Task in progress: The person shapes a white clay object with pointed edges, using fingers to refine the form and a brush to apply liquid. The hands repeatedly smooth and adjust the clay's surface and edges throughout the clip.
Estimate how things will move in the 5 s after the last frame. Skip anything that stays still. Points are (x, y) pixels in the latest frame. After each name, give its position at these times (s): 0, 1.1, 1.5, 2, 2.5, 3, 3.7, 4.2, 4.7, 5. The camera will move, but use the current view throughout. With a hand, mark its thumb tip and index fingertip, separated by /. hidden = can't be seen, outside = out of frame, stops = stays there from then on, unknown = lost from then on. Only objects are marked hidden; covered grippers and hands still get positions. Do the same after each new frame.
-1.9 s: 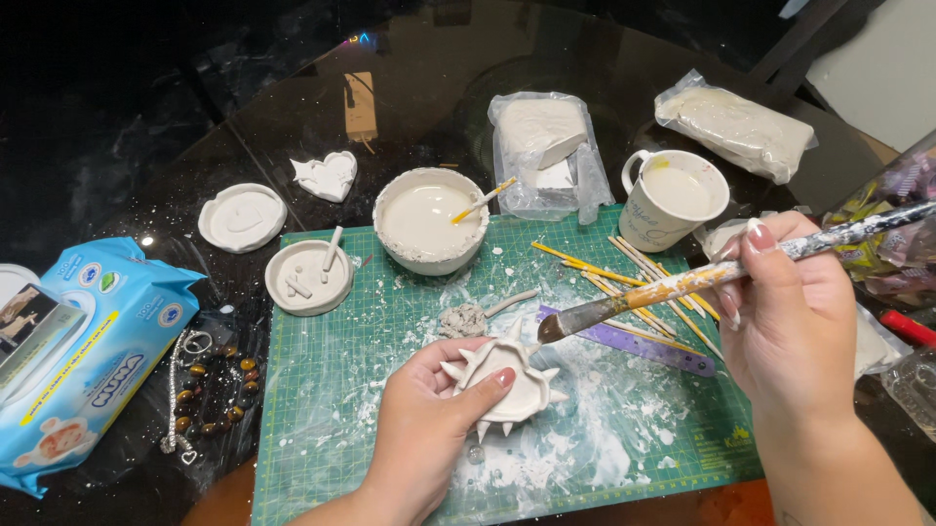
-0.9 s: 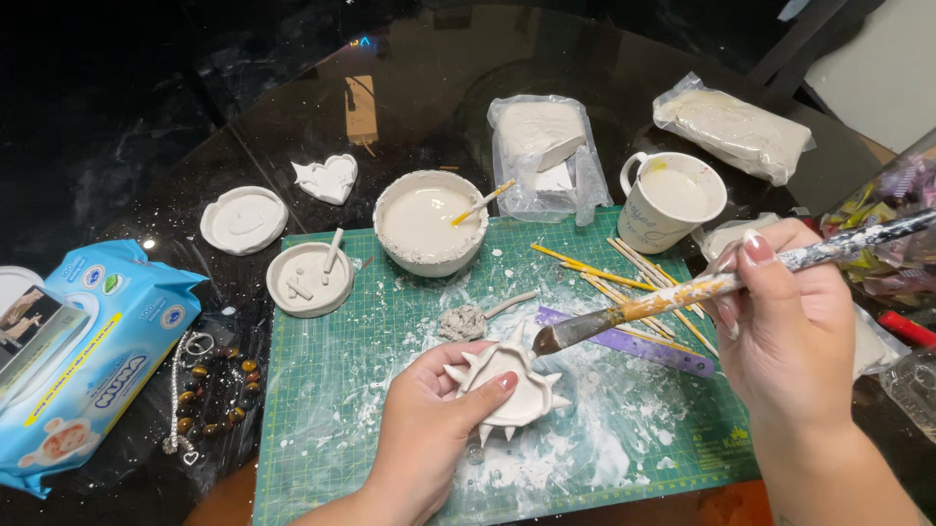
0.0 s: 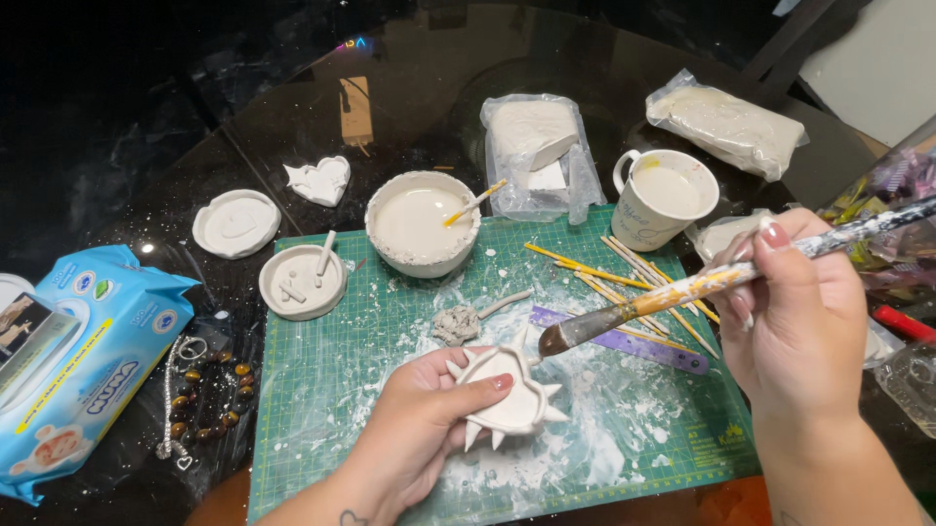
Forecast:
spiked heart-shaped white clay dish: (507, 393) (465, 381) (467, 382) (473, 387) (473, 390) (476, 389) stops
large paint-spattered paintbrush: (756, 266) (744, 259) (754, 261) (743, 265) (739, 269) (716, 272) (714, 271) (723, 260) (868, 205) (853, 185)
left hand: (510, 386)/(505, 361) (471, 377)/(444, 321) (474, 377)/(449, 322) (478, 382)/(454, 324) stops
right hand: (766, 231)/(758, 259) (668, 258)/(666, 279) (678, 251)/(675, 277) (692, 249)/(682, 279) (694, 251)/(683, 278) (697, 250)/(695, 277) (694, 245)/(693, 275) (699, 237)/(699, 263) outside/(894, 215) (746, 172)/(750, 182)

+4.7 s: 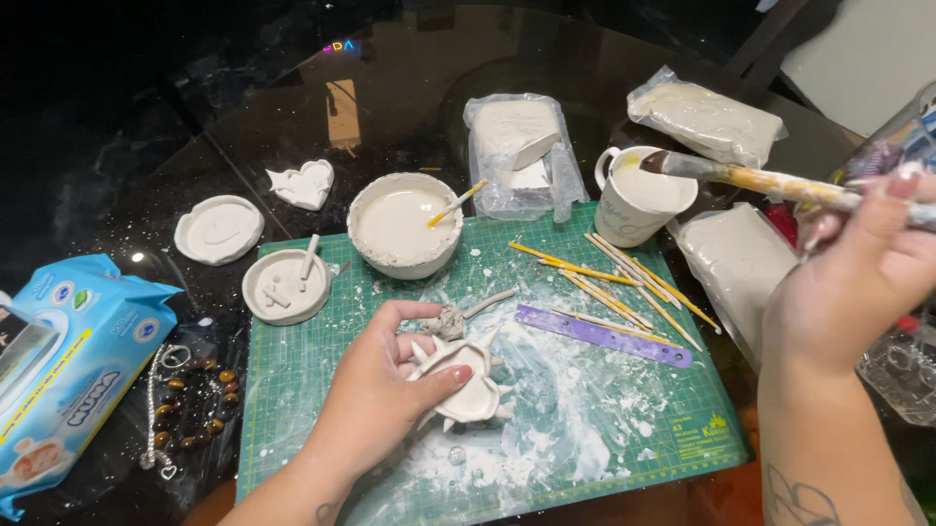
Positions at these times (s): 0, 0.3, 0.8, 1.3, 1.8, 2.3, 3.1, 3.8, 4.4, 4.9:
spiked heart-shaped white clay dish: (461, 381) (463, 382) (470, 390) (478, 397) (479, 398) (481, 400) (480, 401) (481, 406) (484, 409) (485, 415)
large paint-spattered paintbrush: (834, 196) (821, 176) (779, 184) stops
left hand: (468, 374)/(443, 319) (469, 377)/(444, 320) (476, 382)/(453, 322) (481, 388)/(458, 322) (481, 386)/(458, 321) (482, 387)/(459, 322) (482, 390)/(455, 321) (485, 395)/(461, 326) (483, 398)/(466, 330) (487, 402)/(470, 338)
right hand: (909, 180)/(865, 204) (724, 166)/(728, 176) (567, 332)/(555, 325) (531, 374)/(517, 362) (548, 373)/(532, 363) (542, 372)/(531, 354) (539, 368)/(539, 369) (534, 385)/(525, 360) (529, 397)/(524, 360) (539, 405)/(549, 368)

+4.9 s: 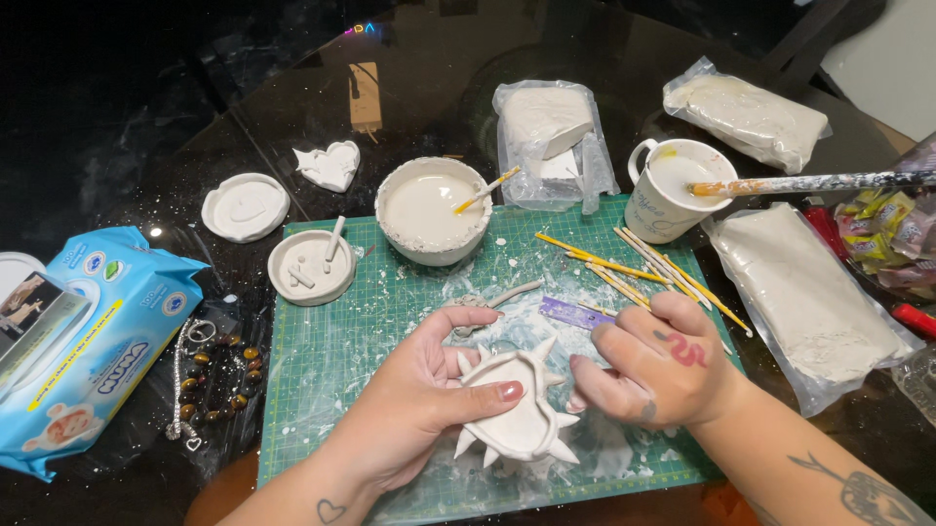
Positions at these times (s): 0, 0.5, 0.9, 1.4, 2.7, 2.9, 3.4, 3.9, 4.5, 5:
spiked heart-shaped white clay dish: (510, 406) (510, 403) (513, 410) (513, 414) (506, 385) stops
left hand: (514, 394)/(496, 328) (512, 394)/(495, 327) (516, 399)/(501, 328) (518, 402)/(503, 338) (515, 382)/(475, 306) (515, 382)/(475, 306) (511, 375)/(466, 299) (514, 380)/(471, 304) (508, 374)/(462, 297) (514, 380)/(468, 301)
right hand: (569, 400)/(579, 363) (585, 399)/(581, 362) (597, 362)/(585, 377) (607, 361)/(593, 387) (560, 359)/(554, 361) (556, 366)/(558, 373) (581, 351)/(560, 354) (556, 369)/(551, 371) (570, 354)/(564, 363) (559, 368)/(552, 366)

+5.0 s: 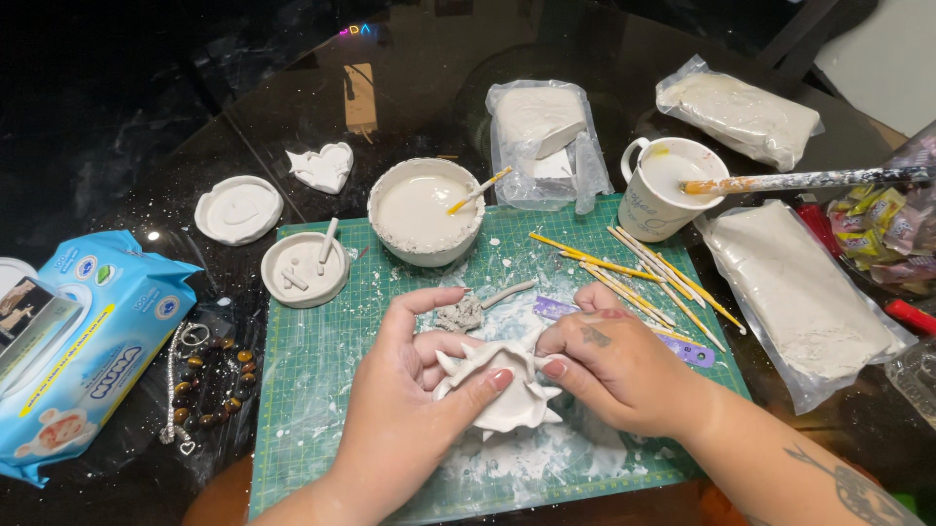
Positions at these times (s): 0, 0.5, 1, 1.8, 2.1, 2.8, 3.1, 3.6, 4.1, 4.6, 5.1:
spiked heart-shaped white clay dish: (499, 384) (498, 385) (505, 392) (504, 392) (507, 398) (512, 405) (512, 401) (510, 399) (513, 404) (511, 399) (508, 395)
left hand: (508, 379)/(462, 301) (505, 379)/(460, 300) (508, 381)/(476, 310) (505, 380)/(470, 306) (510, 388)/(477, 313) (513, 390)/(488, 328) (512, 386)/(485, 330) (509, 383)/(483, 329) (514, 389)/(487, 331) (512, 385)/(483, 328) (508, 381)/(478, 325)
right hand: (553, 366)/(546, 364) (564, 359)/(554, 363) (553, 371)/(538, 345) (592, 360)/(578, 357) (553, 379)/(548, 352) (585, 381)/(576, 352) (575, 348)/(554, 357) (560, 369)/(569, 355) (554, 370)/(556, 372) (560, 374)/(553, 356) (566, 378)/(555, 352)

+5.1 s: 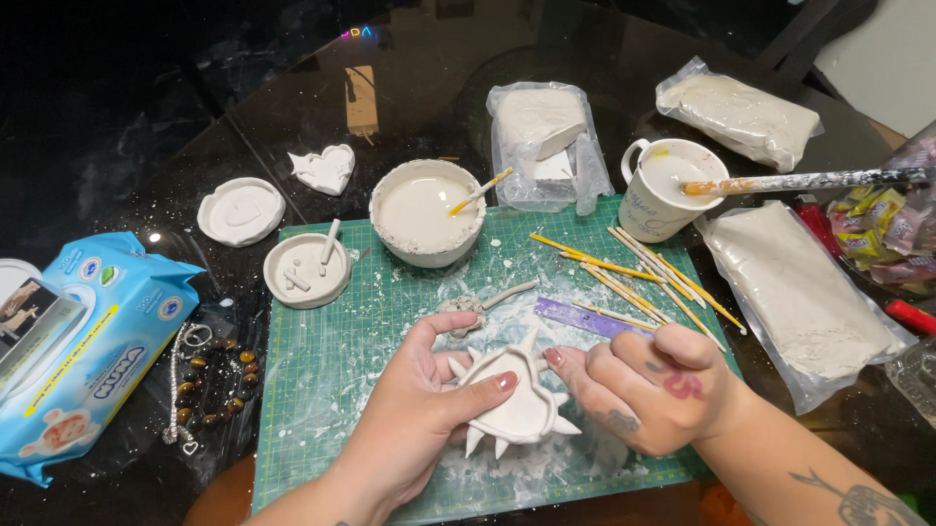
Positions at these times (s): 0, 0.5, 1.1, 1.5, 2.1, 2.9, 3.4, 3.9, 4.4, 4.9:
spiked heart-shaped white clay dish: (509, 396) (500, 375) (510, 388) (501, 380) (505, 383) (506, 382) (509, 388) (514, 395) stops
left hand: (509, 381)/(479, 326) (497, 363)/(464, 306) (503, 373)/(473, 303) (495, 363)/(466, 298) (504, 364)/(465, 306) (505, 368)/(466, 308) (508, 373)/(476, 312) (513, 380)/(489, 325) stops
right hand: (567, 379)/(556, 352) (580, 269)/(586, 263) (425, 220)/(425, 215) (435, 205)/(450, 209) (550, 334)/(535, 338) (555, 347)/(561, 359) (562, 358)/(559, 362) (582, 347)/(578, 351) (583, 356)/(575, 350) (579, 368)/(564, 349)

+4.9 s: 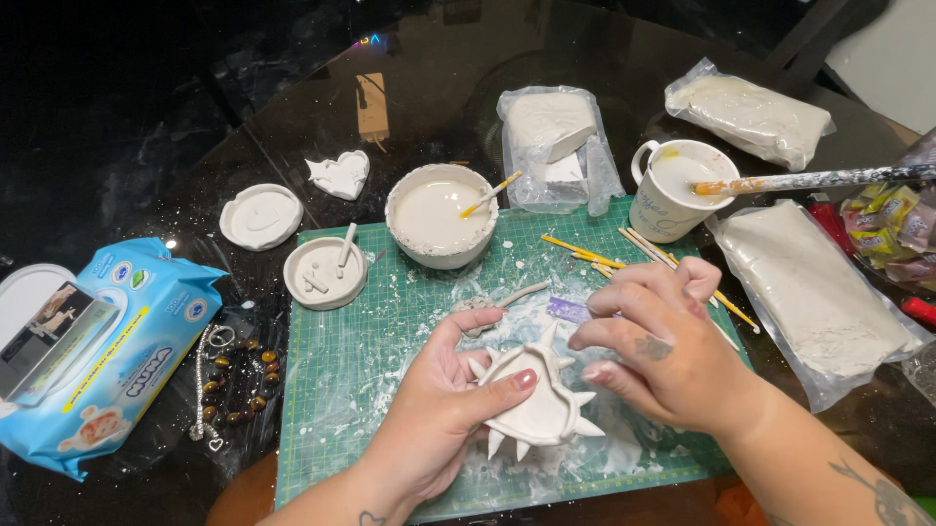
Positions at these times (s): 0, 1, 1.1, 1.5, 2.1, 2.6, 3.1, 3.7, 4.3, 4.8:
left hand: (529, 379)/(503, 321) (535, 390)/(512, 332) (535, 389)/(513, 332) (536, 390)/(515, 333) (534, 391)/(505, 323) (534, 383)/(486, 312) (530, 378)/(479, 308) (529, 378)/(478, 309) (531, 380)/(480, 309) (529, 385)/(496, 316)
right hand: (592, 363)/(577, 345) (595, 350)/(580, 370) (601, 346)/(588, 372) (584, 377)/(576, 368) (625, 352)/(602, 352) (571, 365)/(573, 371) (591, 354)/(572, 355) (597, 349)/(585, 356) (579, 358)/(578, 368) (591, 374)/(570, 346)

